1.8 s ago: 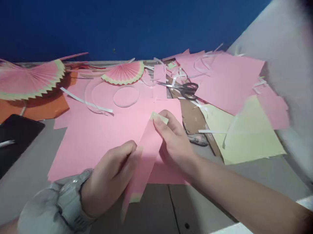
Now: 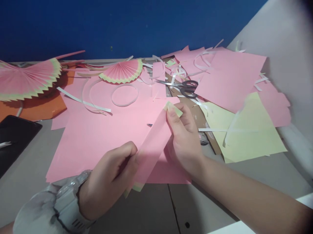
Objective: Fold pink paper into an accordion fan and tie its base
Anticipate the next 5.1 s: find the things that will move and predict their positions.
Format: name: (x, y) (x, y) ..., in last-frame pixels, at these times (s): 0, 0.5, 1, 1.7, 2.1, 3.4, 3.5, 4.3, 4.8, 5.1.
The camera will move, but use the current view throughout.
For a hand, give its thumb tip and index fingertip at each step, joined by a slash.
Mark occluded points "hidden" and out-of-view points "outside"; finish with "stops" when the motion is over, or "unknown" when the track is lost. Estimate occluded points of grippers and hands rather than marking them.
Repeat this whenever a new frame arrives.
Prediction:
pink pleated paper with yellow-green edges: (152, 147) (152, 144) (155, 130) (150, 129) (154, 127) (157, 136) (158, 137) (149, 137) (146, 146) (141, 147)
right hand: (170, 106)/(169, 116) (170, 104)/(167, 111) (145, 128)/(142, 141) (140, 129)/(139, 142) (144, 130)/(146, 142) (150, 127)/(144, 148) (150, 127)/(145, 150) (138, 132)/(141, 151) (135, 140)/(137, 158) (136, 133)/(139, 150)

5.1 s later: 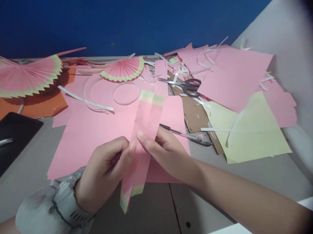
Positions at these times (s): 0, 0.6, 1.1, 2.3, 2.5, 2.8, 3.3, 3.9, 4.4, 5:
pink pleated paper with yellow-green edges: (142, 146) (150, 130) (157, 128) (159, 123) (154, 125) (157, 122) (165, 115) (162, 117) (148, 137) (138, 156)
left hand: (132, 145)/(121, 165) (136, 146)/(127, 170) (137, 148)/(129, 171) (139, 150)/(122, 170) (135, 149)/(119, 168) (133, 145)/(124, 168) (135, 145)/(128, 169) (133, 147)/(131, 172) (135, 153)/(130, 178) (136, 150)/(129, 171)
right hand: (137, 131)/(140, 149) (147, 124)/(145, 136) (150, 123)/(159, 143) (151, 122)/(161, 140) (147, 123)/(156, 140) (141, 133)/(143, 148) (147, 128)/(152, 146) (146, 123)/(156, 139) (135, 149)/(129, 162) (128, 181)/(138, 182)

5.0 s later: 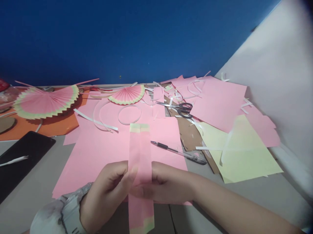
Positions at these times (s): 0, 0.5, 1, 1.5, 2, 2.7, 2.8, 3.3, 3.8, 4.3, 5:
pink pleated paper with yellow-green edges: (140, 174) (140, 183) (137, 187) (135, 189) (134, 179) (138, 167) (138, 167) (122, 152) (115, 147) (110, 141) (130, 154)
left hand: (138, 168)/(132, 189) (135, 160)/(128, 181) (127, 151)/(129, 163) (118, 143)/(121, 156) (125, 146)/(128, 159) (134, 156)/(134, 173) (134, 155)/(132, 176) (116, 139)/(122, 148) (125, 150)/(126, 169) (129, 160)/(141, 166) (141, 164)/(150, 163)
right hand: (132, 198)/(140, 201) (135, 204)/(159, 200) (134, 211)/(164, 199) (133, 218)/(163, 200) (131, 189)/(147, 198) (141, 152)/(149, 165) (141, 152)/(150, 166) (136, 161)/(149, 171) (135, 163)/(146, 173) (140, 154)/(145, 165) (137, 167)/(140, 165)

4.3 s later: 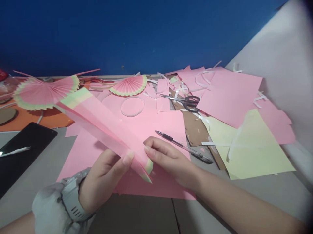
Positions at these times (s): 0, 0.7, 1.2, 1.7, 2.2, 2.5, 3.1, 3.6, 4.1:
pink pleated paper with yellow-green edges: (112, 133) (133, 147) (132, 143) (137, 145) (138, 152) (139, 172) (148, 194) (148, 153) (146, 134)
left hand: (132, 153)/(144, 159) (145, 158)/(154, 157) (137, 147)/(140, 142) (127, 140)/(134, 135) (135, 147)/(133, 162) (129, 142)/(138, 137) (132, 150)/(149, 152) (139, 151)/(146, 150) (121, 140)/(129, 153)
right hand: (144, 148)/(148, 159) (141, 160)/(143, 159) (142, 162)/(148, 158) (142, 149)/(158, 150) (145, 144)/(153, 150) (143, 149)/(146, 160) (153, 136)/(160, 154) (155, 134)/(151, 144) (153, 134)/(143, 137)

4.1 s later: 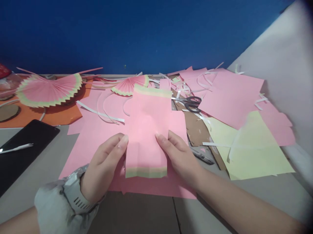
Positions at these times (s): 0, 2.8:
pink pleated paper with yellow-green edges: (148, 133) (141, 141)
left hand: (124, 139)/(132, 152) (129, 138)/(140, 129)
right hand: (156, 133)/(146, 135) (157, 131)/(153, 141)

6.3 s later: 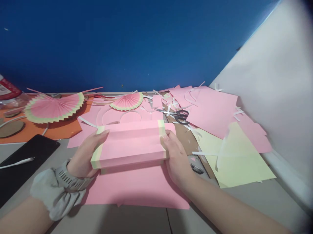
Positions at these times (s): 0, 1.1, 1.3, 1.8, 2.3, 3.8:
pink pleated paper with yellow-green edges: (132, 144) (125, 122) (148, 134) (139, 155) (137, 163) (133, 168)
left hand: (110, 128)/(114, 129) (109, 135)/(109, 140) (127, 146)/(125, 146) (134, 157)/(135, 154) (132, 158)/(136, 171) (134, 156)/(143, 159)
right hand: (163, 133)/(157, 138) (151, 155)/(159, 119) (146, 148)/(147, 132) (141, 154)/(135, 152) (140, 159)/(130, 159) (143, 159)/(142, 170)

